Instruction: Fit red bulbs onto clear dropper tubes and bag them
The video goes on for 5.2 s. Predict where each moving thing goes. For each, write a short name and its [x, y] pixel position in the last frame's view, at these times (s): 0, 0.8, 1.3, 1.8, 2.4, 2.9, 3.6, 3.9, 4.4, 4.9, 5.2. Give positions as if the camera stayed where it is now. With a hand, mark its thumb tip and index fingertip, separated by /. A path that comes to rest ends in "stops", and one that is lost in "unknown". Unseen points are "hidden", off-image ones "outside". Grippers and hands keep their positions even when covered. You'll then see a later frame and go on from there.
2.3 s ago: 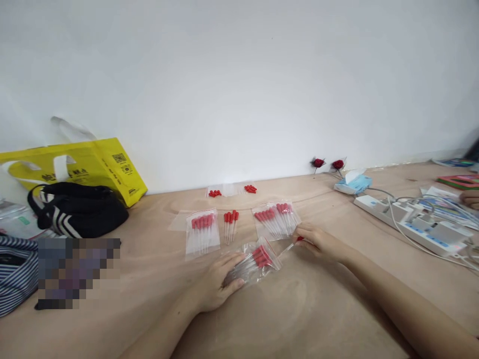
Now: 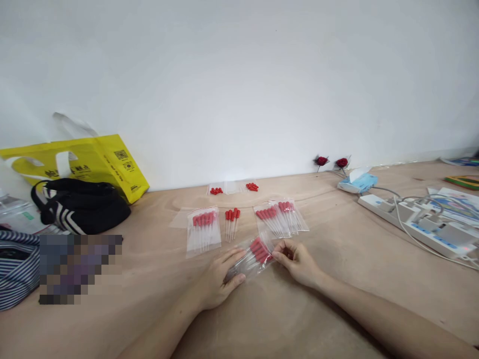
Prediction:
clear zip bag of red droppers: [251, 259] [257, 246] [254, 226] [258, 225] stops
clear zip bag: [183, 218] [183, 218] [181, 218] [174, 206] [246, 257] [236, 269] stops
clear dropper with red bulb: [237, 222] [237, 222] [237, 222] [237, 222] [237, 222] [237, 222] [236, 221] [257, 218] [278, 246] stops
left hand: [243, 276]/[249, 253] [223, 248]/[227, 237] [182, 217]/[172, 220] [172, 201]/[163, 200] [231, 247]/[222, 241] [249, 293]/[258, 265] stops
right hand: [271, 253]/[277, 259] [269, 223]/[269, 221] [256, 237]/[252, 230] [258, 244]/[254, 239] [263, 259]/[257, 241] [257, 240]/[255, 238] [233, 211]/[233, 211] [267, 202]/[267, 206] [291, 228]/[291, 233] stops

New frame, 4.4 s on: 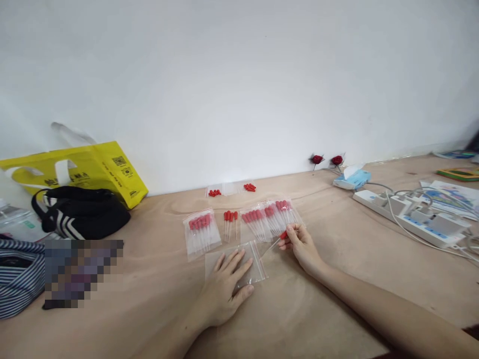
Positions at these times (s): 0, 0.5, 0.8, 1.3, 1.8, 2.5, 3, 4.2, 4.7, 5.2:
clear zip bag: [234, 266] [235, 265] [235, 265] [234, 266] [240, 264] [249, 265] [252, 266] stops
clear dropper with red bulb: [275, 243] [277, 243] [276, 243] [271, 246] [271, 247] [267, 262] [259, 270] stops
right hand: [287, 226]/[288, 231] [289, 226]/[290, 230] [290, 225]/[290, 230] [283, 229]/[285, 234] [284, 232]/[286, 236] [282, 256]/[283, 253] [275, 265]/[277, 265] [274, 244]/[279, 245] [236, 223]/[236, 221] unknown

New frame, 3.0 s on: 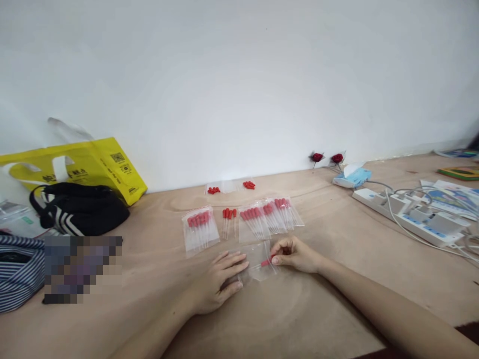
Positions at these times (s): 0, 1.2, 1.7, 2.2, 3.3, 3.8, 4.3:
clear dropper with red bulb: [235, 222] [235, 222] [235, 222] hidden [262, 248] [252, 264] [252, 264]
left hand: [240, 285]/[252, 266] [235, 291]/[247, 268] [235, 295]/[244, 270] [236, 285]/[246, 268] [238, 284]/[247, 257] [238, 285]/[248, 265] [239, 287]/[248, 266]
right hand: [272, 263]/[274, 262] [272, 241]/[276, 243] [235, 220]/[235, 218] unknown

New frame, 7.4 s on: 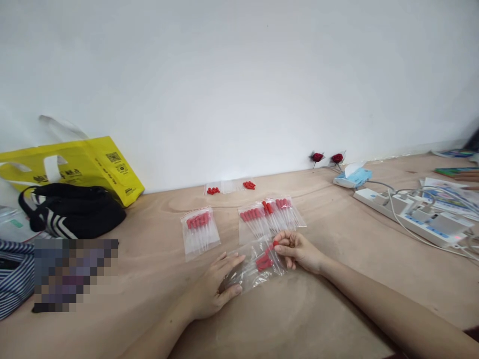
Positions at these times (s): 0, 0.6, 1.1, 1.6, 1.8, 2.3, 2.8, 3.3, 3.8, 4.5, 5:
clear dropper with red bulb: [266, 250] [254, 264] [254, 264] [254, 264] [254, 264] [254, 264] hidden hidden hidden hidden hidden
clear dropper with red bulb: [272, 216] [272, 216] [270, 215] [273, 213] [275, 211] [285, 235] [265, 247] [251, 261] stops
clear dropper with red bulb: [268, 214] [268, 214] [268, 214] [268, 214] [268, 214] [268, 214] [268, 214] [268, 214] [265, 214] [279, 231] [266, 239]
left hand: [238, 289]/[244, 259] [240, 289]/[247, 262] [241, 289]/[249, 267] [241, 289]/[249, 267] [241, 289]/[249, 267] [240, 289]/[248, 267] [239, 289]/[245, 258] [240, 289]/[249, 264] [239, 290]/[249, 264] [239, 289]/[247, 260] [238, 289]/[245, 257]
right hand: [275, 248]/[276, 244] [270, 240]/[273, 243] [266, 209]/[268, 207] [272, 208]/[273, 205] [273, 205]/[274, 200] [294, 219]/[295, 216] [272, 239]/[279, 237] [268, 241]/[269, 246] [262, 204]/[262, 205] [290, 214]/[294, 221] [274, 236]/[278, 234]

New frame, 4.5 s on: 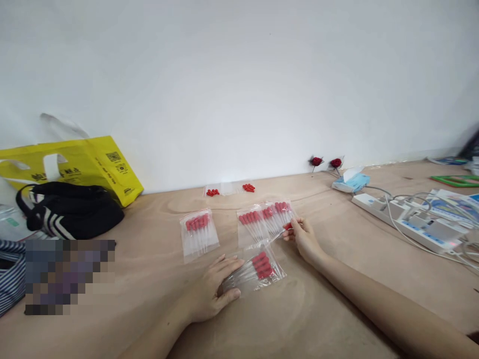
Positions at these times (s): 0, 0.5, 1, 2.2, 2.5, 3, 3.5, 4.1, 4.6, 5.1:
clear zip bag: [253, 269] [252, 269] [254, 269] [252, 271] [253, 270] [254, 269] [255, 274] [247, 254] [247, 245] [245, 242]
clear dropper with red bulb: [279, 234] [266, 242] [265, 246] [255, 260] [250, 259] [250, 260] hidden hidden hidden hidden
left hand: [238, 292]/[246, 263] [237, 292]/[244, 260] [236, 292]/[245, 259] [236, 292]/[244, 260] [236, 291]/[245, 260] [235, 293]/[248, 266] [232, 275]/[243, 263] [240, 273]/[244, 254] [241, 277]/[247, 262] [239, 265]/[244, 260]
right hand: [290, 218]/[293, 224] [274, 239]/[278, 238] [267, 240]/[277, 241] [264, 256]/[269, 253] [264, 256]/[269, 258] [270, 242]/[270, 243] [268, 261]/[268, 256] [274, 261]/[270, 252] [272, 259]/[266, 256] [268, 251]/[268, 254]

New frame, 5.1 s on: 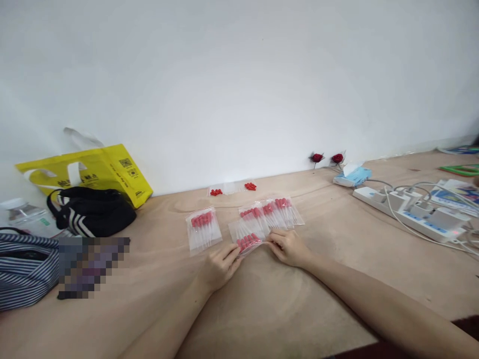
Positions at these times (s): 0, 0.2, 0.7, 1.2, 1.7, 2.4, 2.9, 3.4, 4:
clear zip bag: [245, 235] [246, 235] [247, 239] [247, 238] [244, 237] [245, 235] [245, 234] [244, 237] [230, 217]
left hand: [240, 257]/[244, 252] [236, 255]/[244, 253] [232, 258]/[240, 257] [233, 258]/[240, 257] [239, 254]/[243, 255] [251, 249]/[254, 250] [233, 250]/[237, 253] [246, 255]/[249, 244] [231, 226]/[238, 222]
right hand: [267, 244]/[268, 247] [267, 248]/[265, 247] [268, 249]/[268, 253] [266, 249]/[265, 250] [260, 249]/[261, 250] [260, 247]/[261, 249] [264, 245]/[263, 248] [260, 245]/[270, 243] [258, 208]/[264, 213]

